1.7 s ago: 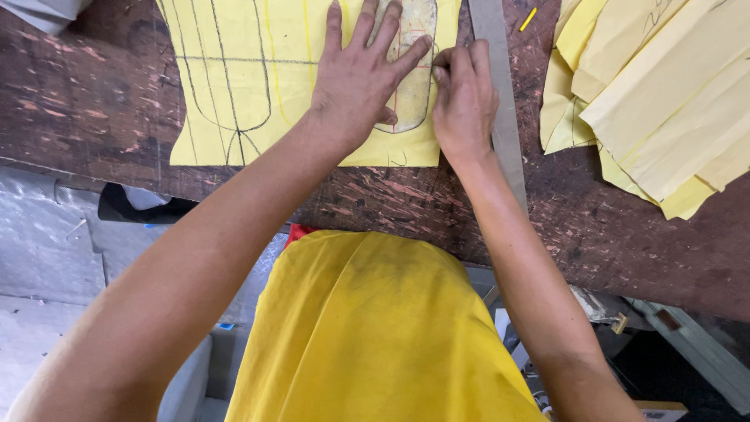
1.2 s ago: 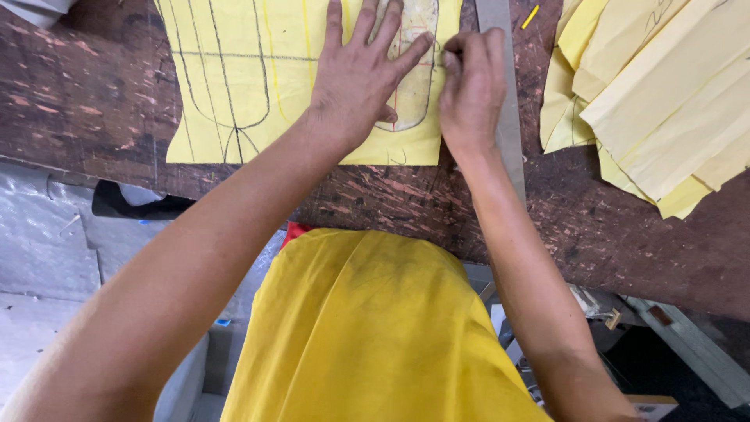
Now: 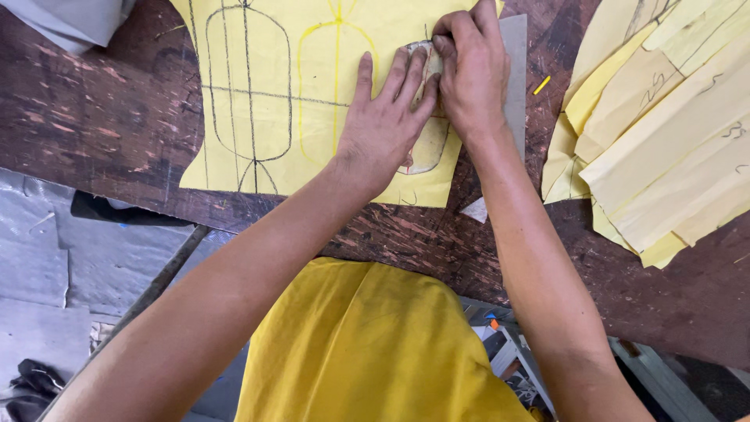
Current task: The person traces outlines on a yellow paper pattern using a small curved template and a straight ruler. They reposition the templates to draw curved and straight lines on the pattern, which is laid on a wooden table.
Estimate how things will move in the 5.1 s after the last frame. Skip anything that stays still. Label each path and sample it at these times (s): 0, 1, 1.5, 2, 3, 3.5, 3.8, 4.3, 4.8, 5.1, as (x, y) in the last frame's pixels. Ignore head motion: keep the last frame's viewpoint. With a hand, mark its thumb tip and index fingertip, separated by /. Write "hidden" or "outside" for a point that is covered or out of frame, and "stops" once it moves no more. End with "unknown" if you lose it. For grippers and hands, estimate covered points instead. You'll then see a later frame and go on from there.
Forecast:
small oval template with red cross lines: (420, 111) (427, 113) (431, 119) (427, 119) (348, 87) (305, 73) (328, 61) stops
long gray straight ruler: (514, 117) (514, 117) (514, 117) (514, 117) (537, 169) (552, 183) (437, 151) (438, 159) (439, 154) (439, 150)
yellow paper pattern with traced ovals: (322, 101) (322, 101) (322, 101) (322, 101) (351, 111) (366, 113) (375, 111) (403, 112) stops
small black crayon stub: (434, 39) (441, 139) (411, 183) (409, 187) hidden hidden hidden hidden hidden hidden
left hand: (403, 165)/(431, 76) (400, 169)/(432, 79) (398, 166)/(435, 77) (401, 165)/(436, 77) (356, 162)/(359, 50) (394, 107)/(420, 64) (436, 98)/(450, 47) (434, 96)/(440, 52) (435, 93)/(441, 46) (433, 90)/(447, 49)
right hand: (442, 38)/(445, 33) (442, 148)/(442, 143) (414, 186)/(417, 181) (412, 189)/(413, 177) (526, 254)/(556, 244) (512, 267)/(514, 260) (428, 227)/(433, 224) (408, 233)/(431, 224) stops

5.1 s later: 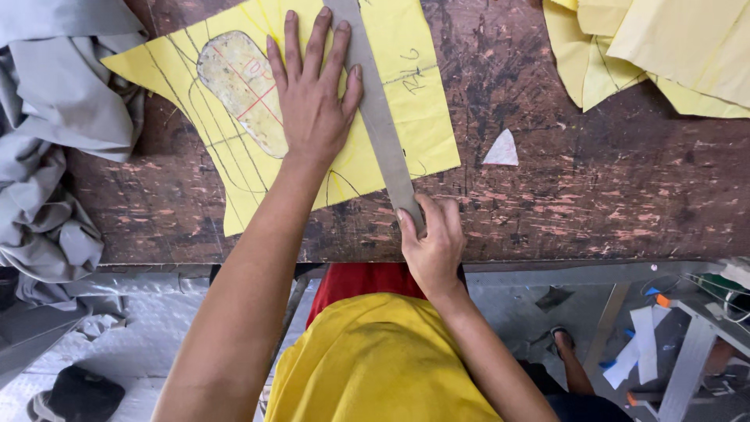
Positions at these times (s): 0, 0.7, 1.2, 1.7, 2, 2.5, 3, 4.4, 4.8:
long gray straight ruler: (379, 122) (380, 127) (382, 129) (380, 128) (382, 114) (381, 107) stops
left hand: (356, 67)/(343, 23) (358, 72)/(343, 29) (362, 72)/(345, 26) (366, 80)/(341, 26) (376, 125)/(340, 17) (374, 134)/(342, 11) (375, 134)/(341, 14) (365, 135)/(328, 13) (368, 133)/(330, 16)
right hand: (401, 213)/(418, 196) (404, 215)/(417, 200) (391, 218)/(419, 195) (417, 208)/(421, 198) (443, 177)/(443, 168) (417, 183)/(397, 161) (415, 183)/(397, 161) (384, 32)/(369, 28) (410, 174)/(404, 167)

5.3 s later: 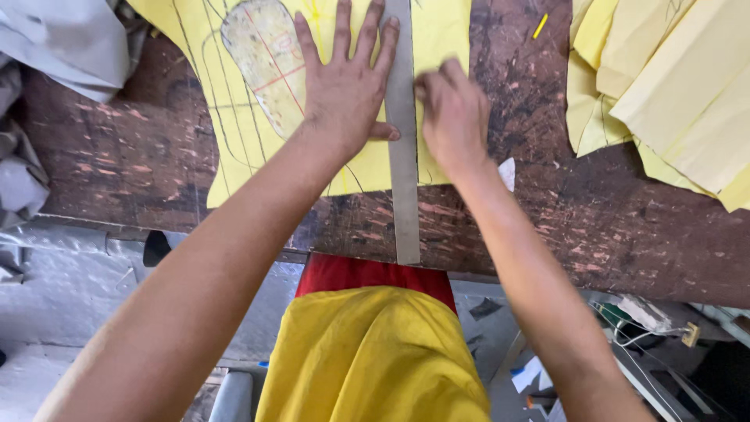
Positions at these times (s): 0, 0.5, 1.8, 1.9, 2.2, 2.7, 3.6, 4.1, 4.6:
small oval template with red cross lines: (271, 70) (271, 70) (271, 70) (271, 70) (369, 140) (408, 69) (411, 51) (414, 56) (415, 58)
long gray straight ruler: (401, 117) (402, 106) (558, 112) (560, 98) (564, 77) stops
left hand: (388, 139)/(391, 16) (389, 134)/(392, 9) (304, 90)/(294, 66) (325, 87)/(306, 56) (365, 98)/(351, 76) outside/(370, 2) (404, 91)/(392, 21) (394, 82)/(385, 27) (394, 83)/(386, 27)
right hand: (421, 84)/(422, 83) outside (571, 223)/(585, 218) (580, 213)/(597, 205) (496, 158)/(505, 143) (429, 94)/(447, 46) (425, 73)/(439, 29) (425, 83)/(438, 37) (428, 80)/(438, 35)

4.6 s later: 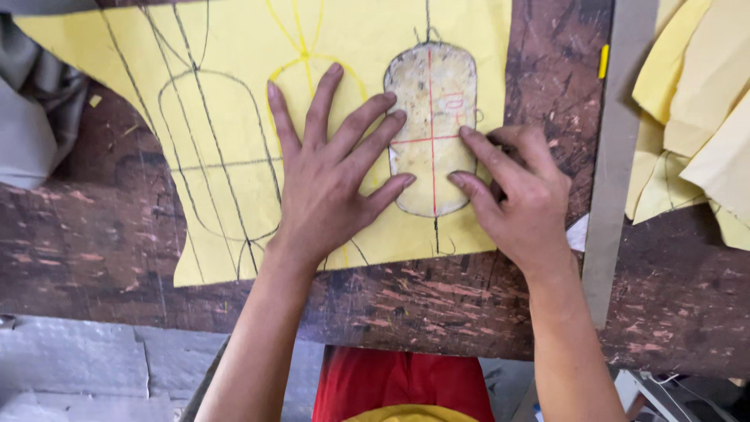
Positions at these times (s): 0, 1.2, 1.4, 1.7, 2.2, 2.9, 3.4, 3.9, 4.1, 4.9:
small oval template with red cross lines: (431, 132) (429, 136) (428, 135) (424, 138) (424, 136) (424, 129) (420, 135) (414, 139) (419, 137) (428, 136)
small black crayon stub: hidden hidden hidden hidden hidden hidden hidden hidden (464, 56) (391, 43)
left hand: (410, 178)/(399, 116) (407, 191)/(407, 113) (407, 190)/(408, 111) (405, 191)/(414, 107) (410, 217)/(415, 103) (407, 206)/(418, 93) (412, 213)/(426, 88) (413, 205)/(416, 75) (400, 207)/(411, 81) (386, 209)/(403, 81)
right hand: (452, 175)/(466, 128) (454, 182)/(466, 132) (452, 182)/(465, 134) (449, 183)/(462, 137) (448, 184)/(462, 136) (474, 149)/(469, 124) (468, 169)/(451, 132) (460, 161)/(451, 133) (462, 68)/(469, 49) (408, 36)/(391, 25)

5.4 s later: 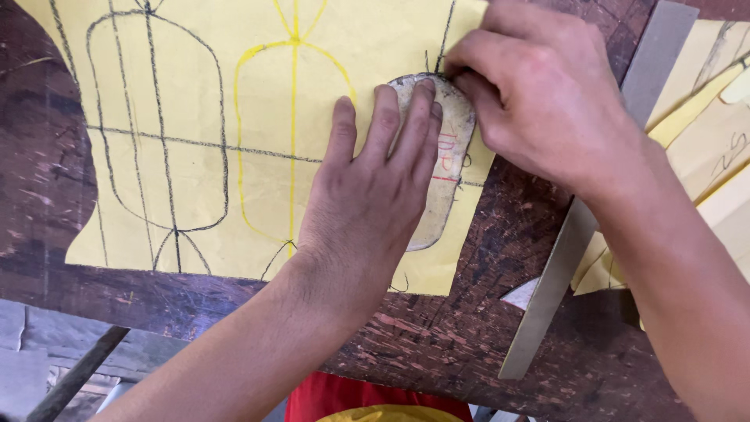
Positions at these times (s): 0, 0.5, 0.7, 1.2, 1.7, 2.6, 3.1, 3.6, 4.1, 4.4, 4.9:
small oval template with red cross lines: (427, 166) (421, 166) (424, 163) (420, 165) (417, 157) (417, 153) (418, 156) (419, 159) (436, 167) (438, 168) (442, 164)
small black crayon stub: (449, 76) (463, 86) (475, 101) (476, 108) (465, 154) (461, 186) (456, 210) (480, 188) hidden hidden hidden
left hand: (366, 242)/(427, 112) (366, 242)/(441, 112) (372, 235)/(445, 109) (364, 240)/(448, 114) (364, 231)/(452, 109) (355, 233)/(455, 107) (368, 222)/(457, 105) (374, 220)/(462, 110) (414, 231)/(467, 120) (419, 239)/(470, 128) (414, 243)/(472, 149)
right hand: (469, 73)/(456, 61) (481, 90)/(477, 79) (491, 103)/(487, 95) (495, 112)/(491, 103) (477, 159)/(475, 159) (471, 188)/(467, 186) (466, 208)/(463, 205) (488, 197)/(491, 191) (455, 230)/(476, 205) (455, 235)/(479, 207) (489, 220)/(490, 199)

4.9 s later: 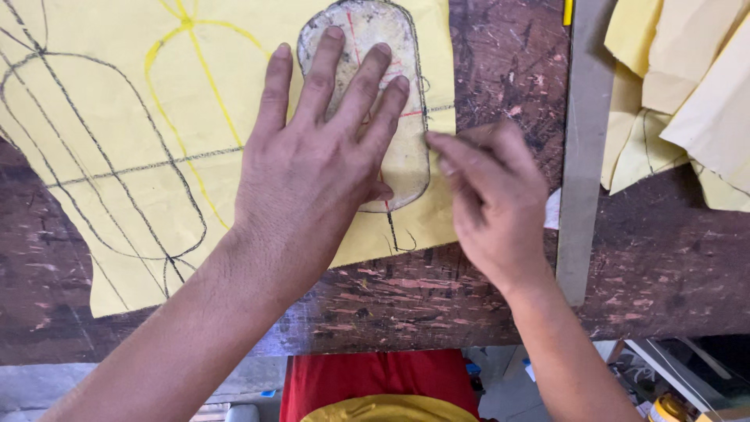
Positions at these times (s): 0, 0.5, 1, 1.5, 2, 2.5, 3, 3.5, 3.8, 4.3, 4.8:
small oval template with red cross lines: (374, 111) (371, 112) (373, 115) (371, 118) (371, 116) (372, 116) (368, 119) (366, 118) (372, 111) (378, 121) (386, 128)
small black crayon stub: hidden (429, 116) (430, 154) (428, 183) (420, 199) (423, 194) (388, 215) (423, 211) (469, 190) hidden hidden
left hand: (377, 203)/(395, 84) (377, 198)/(397, 82) (366, 199)/(391, 80) (357, 186)/(390, 82) (363, 178)/(388, 79) (367, 174)/(384, 87) (352, 157)/(376, 87) (353, 171)/(385, 82) (359, 186)/(390, 82) (373, 203)/(403, 95) (401, 151)/(398, 84)
right hand: (444, 155)/(435, 131) (442, 115)/(437, 106) (436, 149)/(434, 149) (436, 181)/(434, 175) (429, 202)/(430, 197) (428, 195)/(427, 192) (394, 219)/(392, 213) (428, 213)/(431, 213) (470, 201)/(470, 193) (420, 190)/(433, 164) (431, 191)/(440, 161)

